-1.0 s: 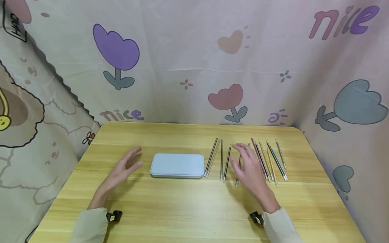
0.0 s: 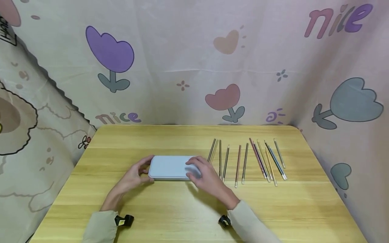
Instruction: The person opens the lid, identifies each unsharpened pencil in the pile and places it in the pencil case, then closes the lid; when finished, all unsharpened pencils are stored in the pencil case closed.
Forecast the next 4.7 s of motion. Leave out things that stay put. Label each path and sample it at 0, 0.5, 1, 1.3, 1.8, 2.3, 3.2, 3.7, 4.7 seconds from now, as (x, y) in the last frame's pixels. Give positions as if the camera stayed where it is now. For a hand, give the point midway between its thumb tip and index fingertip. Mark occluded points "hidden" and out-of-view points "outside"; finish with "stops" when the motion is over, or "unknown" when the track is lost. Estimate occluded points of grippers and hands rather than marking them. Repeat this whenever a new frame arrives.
light blue pencil case: (176, 168) (175, 168) (175, 168) (175, 167) (176, 168) (175, 167) (177, 166) (177, 160) (178, 159)
right hand: (182, 171) (176, 178) (174, 176) (176, 175) (176, 176) (175, 174) (179, 153) (195, 138) (197, 137)

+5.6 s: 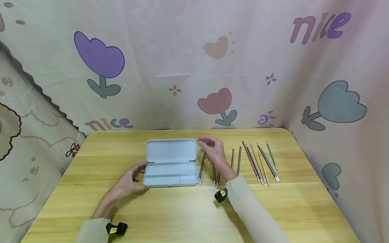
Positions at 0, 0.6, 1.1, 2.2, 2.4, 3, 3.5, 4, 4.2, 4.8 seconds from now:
dark unsharpened pencil: (239, 166) (239, 166) (239, 166) (238, 165) (239, 164) (240, 161) (241, 150) (221, 168) (214, 164) (200, 162)
right hand: (195, 141) (218, 148) (235, 159) (236, 182) (240, 183) (247, 182) (246, 174) (239, 170) (233, 169) (220, 164)

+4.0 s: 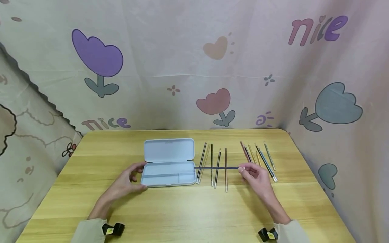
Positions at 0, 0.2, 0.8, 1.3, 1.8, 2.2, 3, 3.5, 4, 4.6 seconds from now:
dark unsharpened pencil: (219, 168) (212, 165) (199, 162) (187, 161) (177, 165) (172, 170) (169, 172) stops
right hand: (237, 170) (231, 169) (218, 164) (206, 163) (196, 165) (189, 168) (186, 172) (188, 169) (199, 166) (219, 173)

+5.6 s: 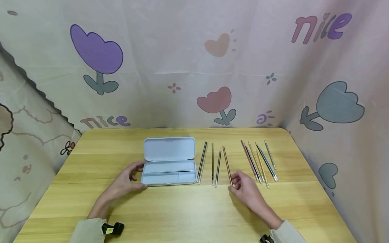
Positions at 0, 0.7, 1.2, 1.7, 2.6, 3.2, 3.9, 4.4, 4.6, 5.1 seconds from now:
red unsharpened pencil: (228, 167) (226, 165) (229, 163) (231, 159) (218, 158) (201, 161) (183, 163) (177, 166) (174, 167) (170, 170)
right hand: (227, 186) (236, 186) (240, 180) (243, 174) (237, 166) (220, 164) (201, 162) (193, 164) (191, 165) (188, 169)

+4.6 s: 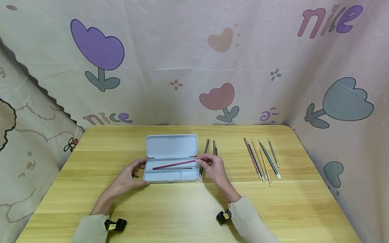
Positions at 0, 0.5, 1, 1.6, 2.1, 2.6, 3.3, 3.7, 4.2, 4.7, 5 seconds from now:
right hand: (193, 162) (190, 166) (191, 165) (204, 163) (219, 166) (235, 168) (255, 172) (257, 175) (256, 177) (259, 175) (260, 173)

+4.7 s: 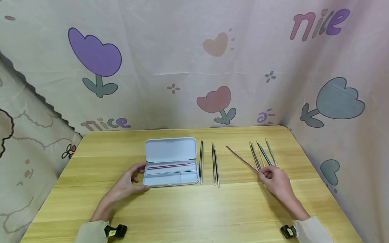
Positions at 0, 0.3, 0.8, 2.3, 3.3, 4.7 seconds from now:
red unsharpened pencil: (244, 161) (245, 158) (243, 158) (215, 160) (187, 163) (170, 170)
right hand: (258, 176) (259, 173) (259, 166) (236, 163) (207, 162) (188, 168)

